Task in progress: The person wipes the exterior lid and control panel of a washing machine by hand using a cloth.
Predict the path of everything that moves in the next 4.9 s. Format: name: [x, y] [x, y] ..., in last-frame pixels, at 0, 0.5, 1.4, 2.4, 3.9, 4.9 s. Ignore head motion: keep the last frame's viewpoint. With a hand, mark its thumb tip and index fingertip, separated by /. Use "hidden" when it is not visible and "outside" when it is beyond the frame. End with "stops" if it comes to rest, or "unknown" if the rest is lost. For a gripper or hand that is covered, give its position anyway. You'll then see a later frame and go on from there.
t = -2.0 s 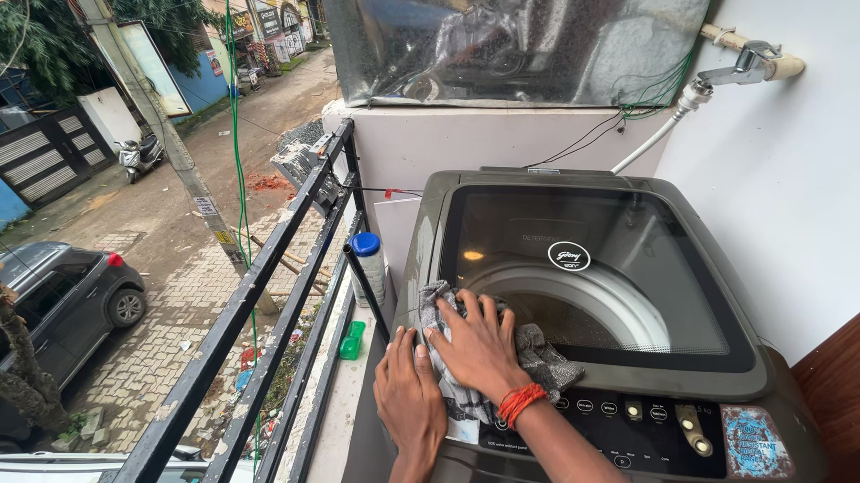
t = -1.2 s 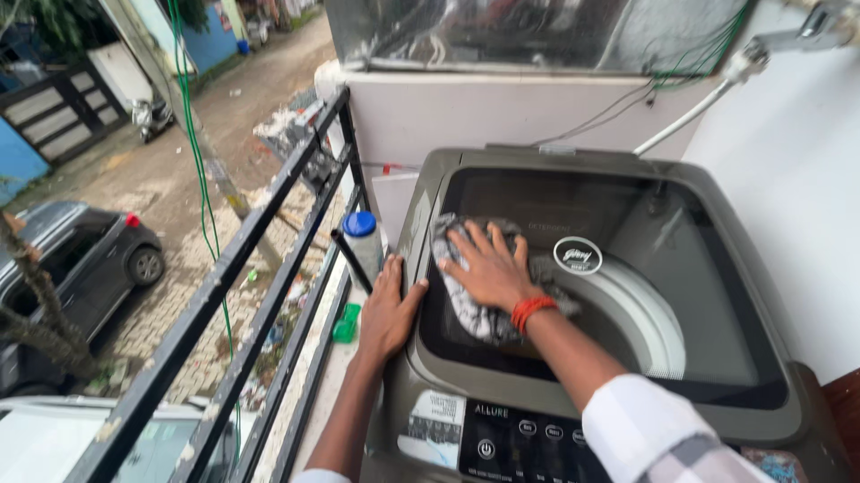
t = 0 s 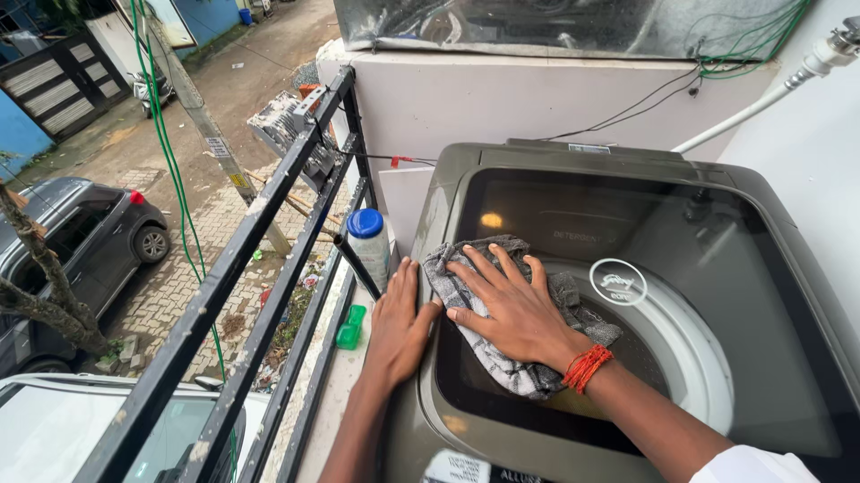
grey checked cloth: [513, 317] [499, 231] [490, 246] [574, 277] [571, 362] [708, 314]
left hand: [436, 302]/[407, 262] [437, 298]/[407, 256] [442, 298]/[403, 254] [448, 248]/[422, 221] [441, 239]/[418, 218] [650, 273]/[635, 228]
right hand: [452, 316]/[456, 266] [447, 221]/[455, 190] [440, 241]/[445, 208] [520, 260]/[527, 225] [516, 387]/[504, 327] [654, 293]/[677, 256]

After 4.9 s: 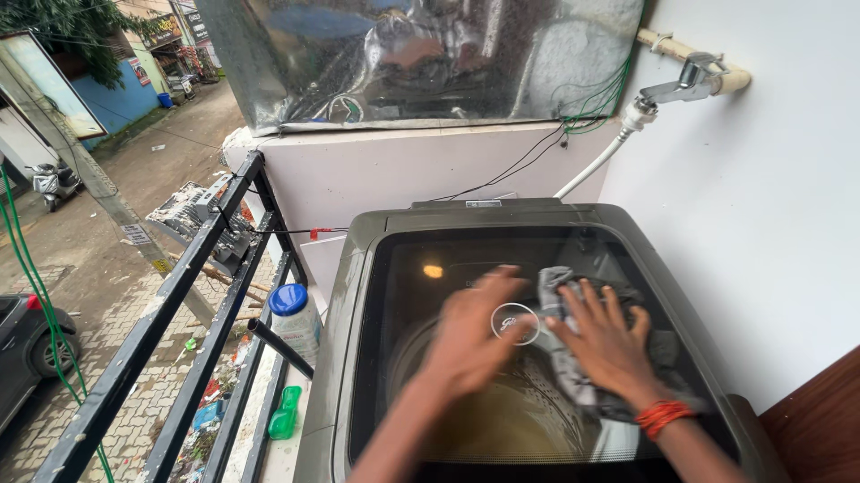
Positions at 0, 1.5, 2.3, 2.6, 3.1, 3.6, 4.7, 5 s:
grey checked cloth: [605, 342] [407, 306] [422, 410] [479, 416] [566, 392] [533, 384] [424, 322] [410, 280]
left hand: [529, 322]/[516, 280] [420, 332]/[409, 285] [473, 478]/[431, 373] [552, 476]/[490, 372] [646, 442]/[575, 353] [584, 434]/[531, 344] [469, 350]/[427, 291] [449, 296]/[408, 254]
right hand: [557, 331]/[572, 293] [626, 398]/[616, 355] [618, 398]/[618, 352] [625, 394]/[625, 348] [636, 383]/[631, 337] [645, 401]/[633, 352] [584, 308]/[582, 267] [583, 305]/[584, 267]

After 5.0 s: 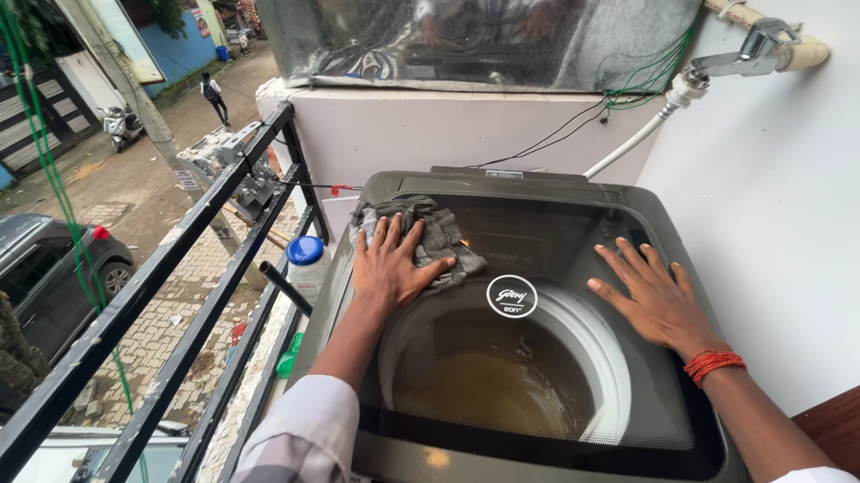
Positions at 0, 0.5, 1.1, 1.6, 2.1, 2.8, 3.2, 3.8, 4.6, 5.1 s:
grey checked cloth: [417, 244] [462, 230] [606, 340] [507, 364] [410, 271] [408, 201] [418, 191] [554, 197] [654, 247] [652, 256]
left hand: [454, 264]/[419, 218] [509, 249]/[475, 204] [634, 401]/[630, 318] [515, 443]/[520, 345] [436, 305]/[418, 244] [443, 211]/[413, 175] [459, 197]/[427, 170] [599, 217]/[563, 174] [692, 285]/[685, 249] [459, 222]/[462, 190]
right hand: [595, 289]/[603, 250] [600, 279]/[610, 239] [635, 262]/[627, 228] [616, 276]/[613, 240] [594, 293]/[602, 245] [589, 250]/[605, 211] [588, 249]/[601, 210] [600, 228]/[622, 188] [689, 202]/[658, 203] [620, 262]/[639, 225]

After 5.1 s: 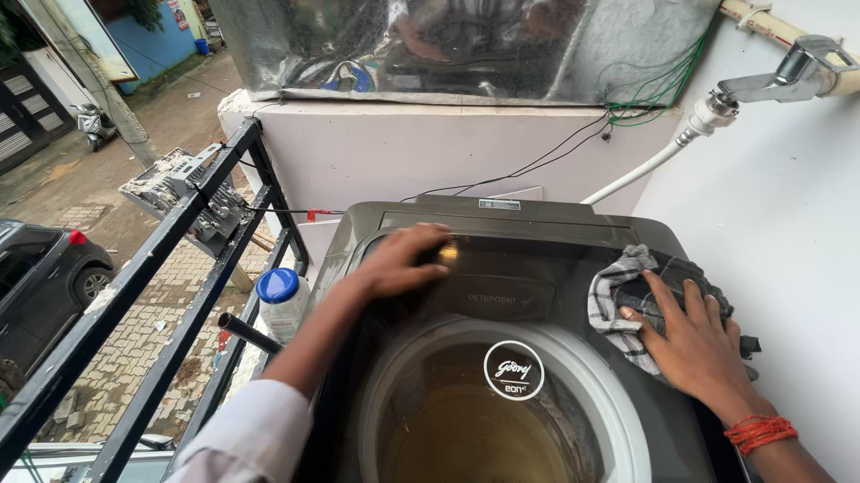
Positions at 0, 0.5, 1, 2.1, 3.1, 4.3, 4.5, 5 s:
grey checked cloth: [665, 311] [650, 267] [630, 248] [417, 231] [361, 292] [334, 458] [333, 481] outside
left hand: [443, 273]/[446, 233] [415, 263]/[388, 222] [411, 262]/[389, 225] [352, 222]/[349, 203] [334, 302]/[321, 273] [276, 474]/[274, 410] outside/[265, 441] outside
right hand: [629, 317]/[649, 273] [627, 260]/[652, 233] [610, 249]/[610, 218] [376, 244]/[377, 210] [325, 332]/[324, 294] outside/[267, 436] outside/[261, 469] outside

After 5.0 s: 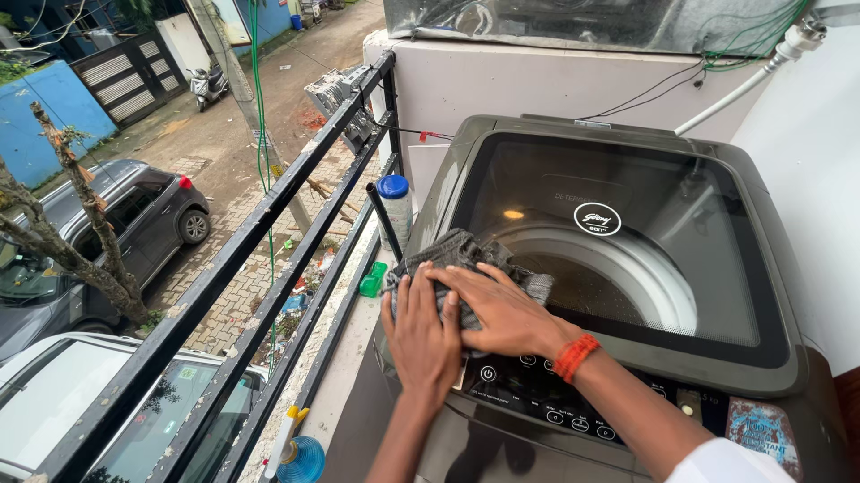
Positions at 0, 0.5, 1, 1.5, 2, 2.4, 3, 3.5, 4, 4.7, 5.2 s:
grey checked cloth: [468, 284] [527, 318] [631, 350] [727, 374] [782, 392] [786, 377] [772, 406] [666, 435] [560, 416] [437, 377] [419, 366]
left hand: [450, 294]/[425, 266] [535, 349]/[490, 311] [610, 384]/[606, 329] [710, 394]/[713, 346] [809, 426]/[814, 381] [824, 402]/[859, 366] [428, 289]/[415, 264] [407, 296]/[406, 274] [393, 287]/[407, 279] [369, 278]/[395, 291] [258, 345]/[294, 331]
right hand: [455, 330]/[430, 270] [539, 372]/[509, 302] [622, 387]/[618, 322] [721, 411]/[727, 356] [807, 432]/[837, 393] [816, 392]/outside [776, 423]/[833, 398] [614, 448]/[677, 425] [519, 440]/[540, 388] [407, 396]/[403, 348] [386, 393]/[369, 357]

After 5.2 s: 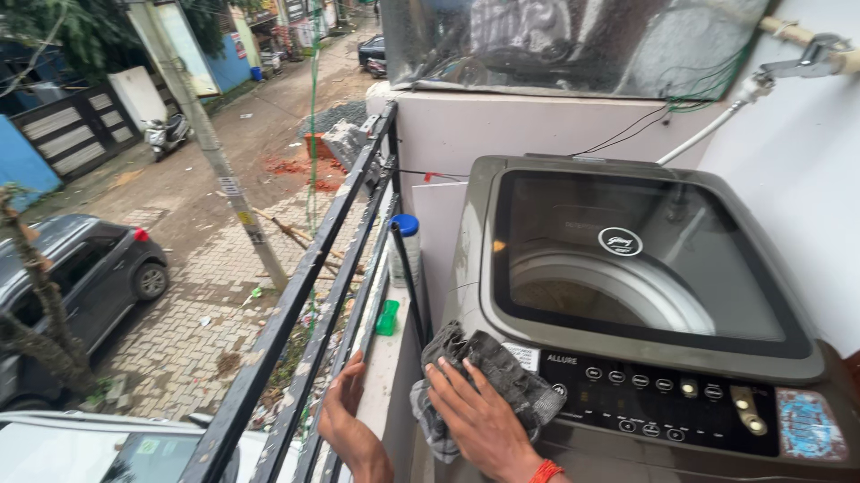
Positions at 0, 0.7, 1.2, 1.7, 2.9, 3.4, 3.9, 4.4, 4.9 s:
grey checked cloth: [484, 392] [560, 464] [740, 452] [811, 424] [835, 377] [759, 306] [768, 322] [749, 296] [742, 277]
left hand: [330, 384]/[362, 367] [367, 375]/[394, 365] [458, 337]/[471, 330] [535, 315]/[510, 283] [566, 292]/[538, 250] [570, 291]/[543, 244] [570, 285]/[545, 239] [579, 249]/[556, 210] [580, 247]/[558, 210]
right hand: [454, 422]/[434, 387] [561, 482]/[524, 450] [755, 481]/[730, 434] [810, 415]/[859, 377] [845, 340]/[812, 326] [754, 272]/[779, 270] [743, 303]/[777, 282] [730, 280]/[757, 259] [720, 261]/[752, 244]

